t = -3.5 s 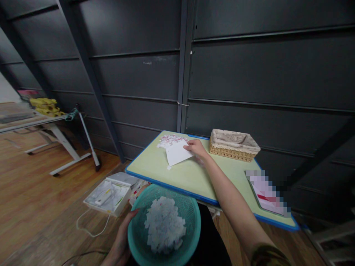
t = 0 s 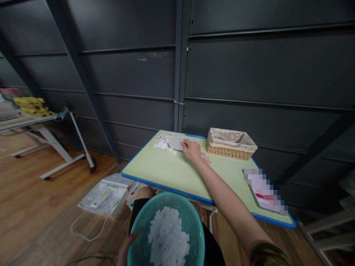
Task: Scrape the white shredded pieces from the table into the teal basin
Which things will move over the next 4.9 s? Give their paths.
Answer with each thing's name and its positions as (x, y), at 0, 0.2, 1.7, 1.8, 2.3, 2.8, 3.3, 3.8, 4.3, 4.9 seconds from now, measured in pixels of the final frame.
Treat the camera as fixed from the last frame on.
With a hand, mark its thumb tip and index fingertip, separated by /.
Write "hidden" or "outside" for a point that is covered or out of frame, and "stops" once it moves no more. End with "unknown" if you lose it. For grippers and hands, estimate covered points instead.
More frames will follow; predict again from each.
white scraper card: (176, 144) (181, 141) (179, 147) (180, 147) (185, 146) (183, 147) (180, 147) (179, 149) (176, 153) (176, 147)
teal plastic basin: (166, 236) (164, 235) (172, 223) (169, 221) (163, 219) (159, 217) stops
small clump of white shreds: (174, 152) (174, 159) (174, 159) (174, 159) (174, 159) (174, 159) (171, 162) (170, 165) (168, 168) (160, 183)
left hand: (135, 235)/(136, 224) (135, 233)/(137, 225) (150, 215)/(153, 212) (148, 214)/(150, 209) (142, 212)/(141, 213) (137, 209)/(134, 200) (137, 208)/(137, 209) (136, 209)/(137, 208) (137, 209)/(136, 202) (138, 209)/(137, 206)
right hand: (183, 143)/(182, 142) (189, 140)/(189, 140) (187, 141)/(186, 144) (188, 140)/(186, 142) (192, 140)/(191, 142) (190, 141)/(189, 142) (188, 142)/(186, 143) (185, 144)/(184, 145) (183, 146)/(185, 150) (183, 142)/(183, 145)

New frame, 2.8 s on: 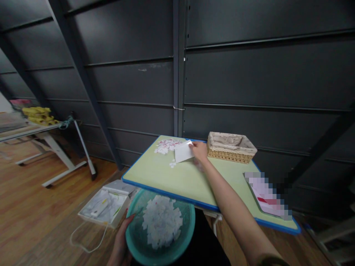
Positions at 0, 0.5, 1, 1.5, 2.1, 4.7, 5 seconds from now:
white scraper card: (184, 151) (180, 152) (179, 154) (176, 158) (176, 152) (173, 148) (168, 150)
small clump of white shreds: (172, 164) (171, 166) (170, 169) (169, 173) (161, 188) hidden hidden
left hand: (138, 216)/(135, 206) (137, 215)/(137, 215) (137, 215)/(138, 214) (138, 216)/(136, 208) (139, 215)/(138, 212) (140, 215)/(143, 215) unknown
right hand: (190, 145)/(189, 147) (188, 146)/(186, 147) (186, 148)/(184, 150) (183, 150)/(185, 154) (183, 147)/(183, 149) (179, 149)/(177, 146) (174, 152)/(171, 150)

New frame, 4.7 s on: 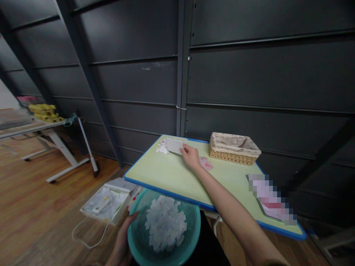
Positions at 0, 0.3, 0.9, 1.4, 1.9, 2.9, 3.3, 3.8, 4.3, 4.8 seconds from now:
white scraper card: (175, 147) (170, 149) (173, 151) (174, 150) (173, 152) (171, 155) (172, 156) (173, 159) (173, 159) (170, 167)
small clump of white shreds: hidden hidden (164, 162) (165, 164) (164, 163) (164, 169) (164, 172) (163, 176) (163, 177) (162, 183)
right hand: (182, 149)/(179, 145) (176, 152)/(173, 150) (181, 149)/(180, 152) (182, 148)/(181, 150) (181, 149)/(183, 155) (179, 152)/(182, 155) (179, 152)/(182, 155) (180, 154)/(186, 156) (180, 154)/(186, 156) (177, 160)/(180, 161)

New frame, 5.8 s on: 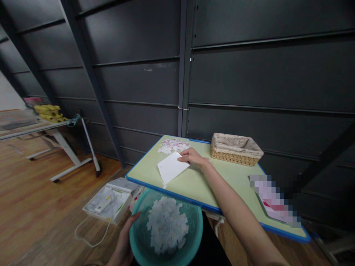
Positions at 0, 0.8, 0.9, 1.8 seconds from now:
white scraper card: (172, 167) (172, 169) (172, 169) (176, 157)

